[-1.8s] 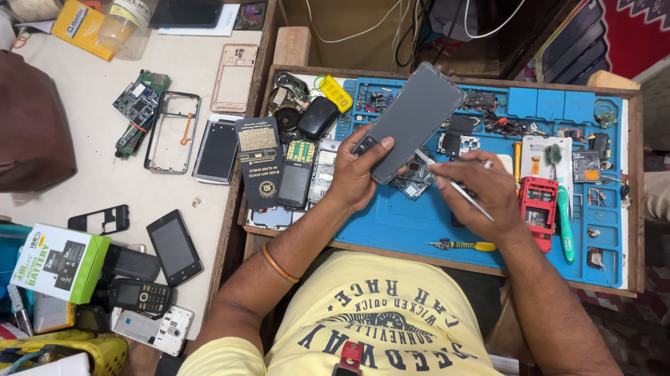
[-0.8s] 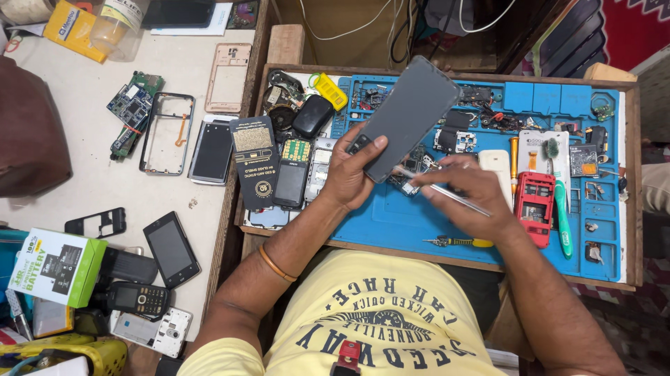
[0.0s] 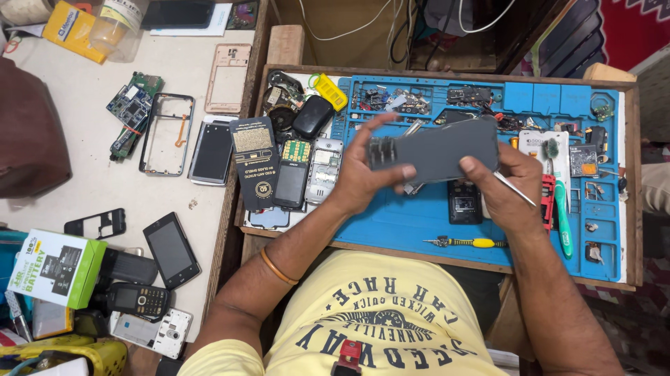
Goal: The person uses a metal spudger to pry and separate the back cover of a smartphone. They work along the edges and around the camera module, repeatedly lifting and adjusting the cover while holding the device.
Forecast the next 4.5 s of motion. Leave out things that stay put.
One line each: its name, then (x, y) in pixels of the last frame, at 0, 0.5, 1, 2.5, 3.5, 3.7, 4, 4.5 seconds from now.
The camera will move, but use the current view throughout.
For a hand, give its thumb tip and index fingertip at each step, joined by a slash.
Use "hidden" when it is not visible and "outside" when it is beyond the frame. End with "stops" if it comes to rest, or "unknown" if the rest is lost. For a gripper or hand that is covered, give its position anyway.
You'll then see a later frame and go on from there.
dark grey smartphone back cover: (433, 153) (404, 159) (356, 145) (322, 116) (322, 115) (321, 115) (310, 113) (299, 110)
metal tweezers: (505, 182) (429, 227) (411, 224) (394, 218) stops
red and black wire bundle: (506, 121) (506, 121) (506, 121) (506, 121) (506, 121) (506, 121) (506, 121) (529, 111)
left hand: (405, 168)/(390, 118) (379, 136)/(388, 129) (330, 111)/(352, 130) (290, 93)/(309, 90) (288, 92)/(305, 85) (288, 93)/(305, 85) (274, 92)/(298, 81) (266, 96)/(298, 88)
right hand: (461, 165)/(461, 161) (395, 208)/(396, 186) (410, 212)/(393, 200) (418, 103)/(421, 89) (387, 105)/(395, 94) (402, 101)/(406, 92) (393, 104)/(372, 97) (479, 98)/(469, 95)

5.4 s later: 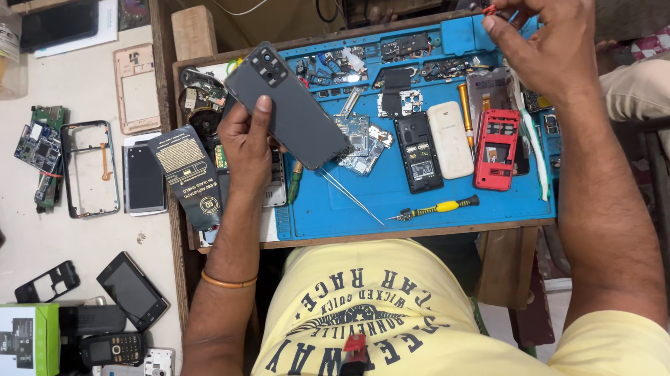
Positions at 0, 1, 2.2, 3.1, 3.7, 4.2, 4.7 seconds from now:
dark grey smartphone back cover: (287, 107) (359, 159) (302, 126) stops
dark battery with orange sticker: (536, 99) (536, 99) (536, 99) (536, 99) (536, 99) (539, 78) (642, 36)
small phone board with black flap: (399, 95) (392, 84) stops
red and black wire bundle: (488, 12) hidden (461, 82) stops
left hand: (263, 101)/(277, 102) (337, 151)/(345, 154) (285, 109)/(293, 116) stops
right hand: (487, 28)/(489, 15) (395, 92)/(401, 81) unknown

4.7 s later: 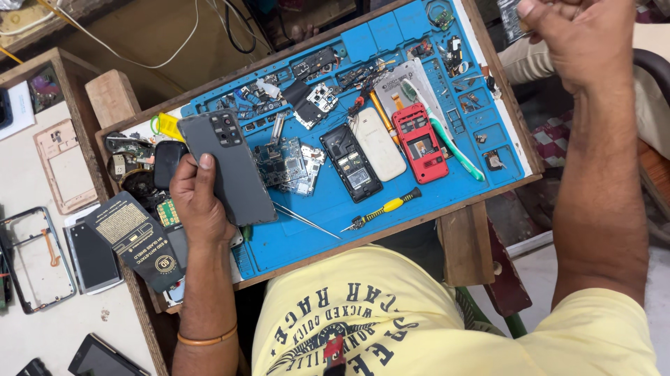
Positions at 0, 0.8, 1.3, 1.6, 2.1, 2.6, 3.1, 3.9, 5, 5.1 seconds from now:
dark grey smartphone back cover: (227, 169) (229, 169) (230, 169) (227, 168) (226, 169) (228, 169) (228, 158) (222, 145) (271, 162) (279, 163)
metal tweezers: (306, 220) (306, 220) (306, 220) (306, 220) (306, 220) (306, 220) (306, 220) (276, 229) (268, 172) (268, 174)
red phone housing: (420, 143) (420, 143) (428, 132) (412, 130) (408, 128) (393, 142) (374, 160) stops
green and white toothbrush: (441, 131) (441, 131) (454, 129) hidden hidden hidden hidden (396, 140) stops
dark battery with orange sticker: (512, 18) (448, 72) (437, 66) stops
left hand: (206, 157)/(216, 161) (206, 158)/(217, 165) (207, 158)/(216, 166) (206, 157)/(215, 164) (206, 157)/(215, 162) (206, 158)/(215, 166) (202, 158)/(214, 155) (204, 160)/(206, 139) (254, 177)/(249, 147) (260, 177)/(255, 149)
right hand: (527, 8)/(536, 11) (422, 90)/(439, 67) (415, 137)/(413, 99) (404, 146)/(396, 102) (400, 135)/(391, 96) (359, 153)/(349, 120) (391, 123)/(372, 105) (304, 232)/(314, 222) (311, 170)/(290, 155) (310, 172)/(290, 157)

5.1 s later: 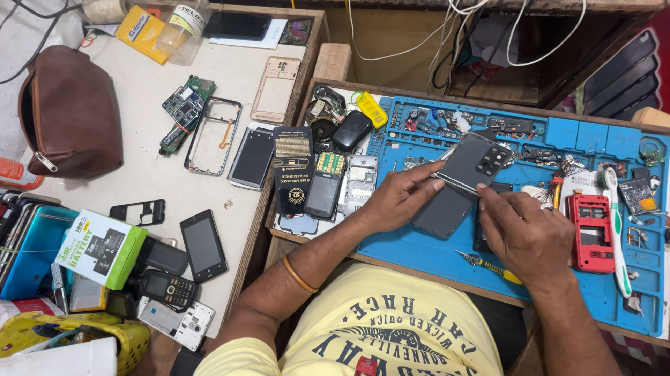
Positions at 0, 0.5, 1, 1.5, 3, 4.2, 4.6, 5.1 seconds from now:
dark grey smartphone back cover: (461, 186) (464, 186) (466, 182) (472, 187) (470, 170) stops
metal tweezers: (468, 188) (472, 195) (466, 196) (470, 190) (467, 203) (461, 196) (456, 198) (461, 190)
left hand: (439, 186)/(447, 164) (441, 198)/(451, 162) (438, 186)/(450, 158) (446, 199)/(458, 162) (437, 185)/(449, 153) (438, 200)/(449, 151) stops
right hand: (482, 210)/(481, 188) (481, 210)/(476, 189) (481, 211)/(469, 191) (487, 207)/(475, 186) (475, 214)/(459, 195) (482, 212)/(468, 191) stops

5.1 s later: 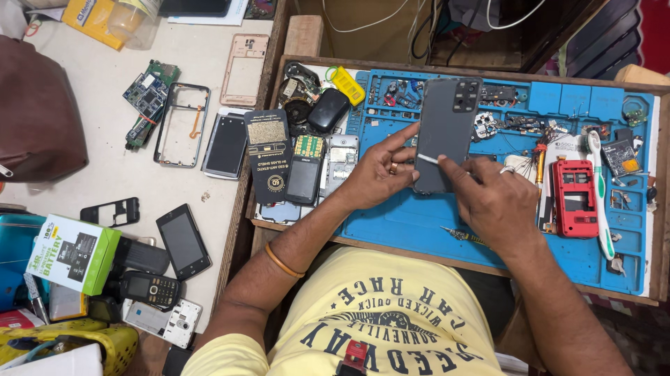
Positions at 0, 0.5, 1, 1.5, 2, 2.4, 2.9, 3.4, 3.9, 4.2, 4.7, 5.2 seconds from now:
dark grey smartphone back cover: (447, 136) (447, 137) (445, 138) (439, 125) (446, 143) (445, 147) (450, 143) (473, 132) (473, 129) (475, 127) (478, 128) (439, 139)
metal tweezers: (438, 162) (439, 165) (437, 162) (476, 164) hidden hidden hidden (480, 173) (477, 173) (479, 173) (479, 172) hidden
left hand: (414, 176)/(420, 121) (415, 175)/(422, 120) (413, 176)/(422, 123) (410, 154)/(413, 117) (411, 157)/(422, 146) (406, 160)/(420, 150) (404, 152)/(416, 153) (426, 173)/(414, 178) (417, 156)/(421, 169) (415, 155)/(423, 166) (418, 156)/(427, 155) (427, 169)/(429, 171)
right hand: (456, 182)/(440, 161) (448, 179)/(440, 156) (456, 179)/(441, 157) (462, 169)/(471, 148) (447, 184)/(445, 173) (445, 185)/(443, 172) (450, 182)/(449, 172) (463, 173)/(462, 168) (458, 178)/(457, 165) (459, 177)/(459, 165) (460, 177)/(460, 168) (470, 171)/(470, 178)

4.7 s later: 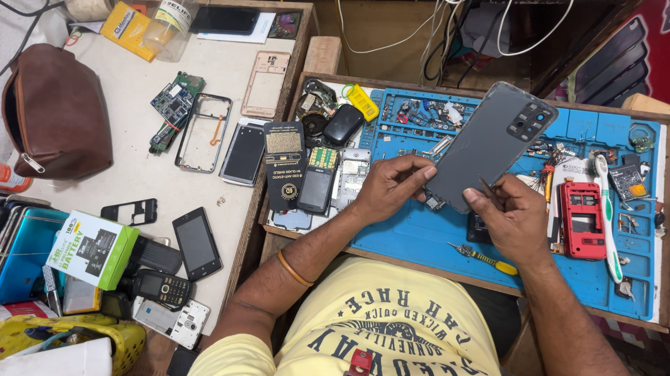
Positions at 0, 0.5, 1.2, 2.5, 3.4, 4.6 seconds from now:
dark grey smartphone back cover: (490, 148) (452, 157) (461, 206) (456, 204) (458, 186) (471, 175)
metal tweezers: (490, 191) hidden hidden hidden hidden (525, 174)
left hand: (430, 173)/(439, 171) (439, 185)/(441, 187) (437, 183)/(441, 189) (441, 195)/(429, 205) (427, 172)/(433, 189) (439, 184)/(438, 196)
right hand: (471, 194)/(471, 186) (481, 189)/(480, 196) (488, 184)/(492, 193) (483, 187)/(487, 194) (483, 185)/(481, 190) (501, 175)/(496, 178)

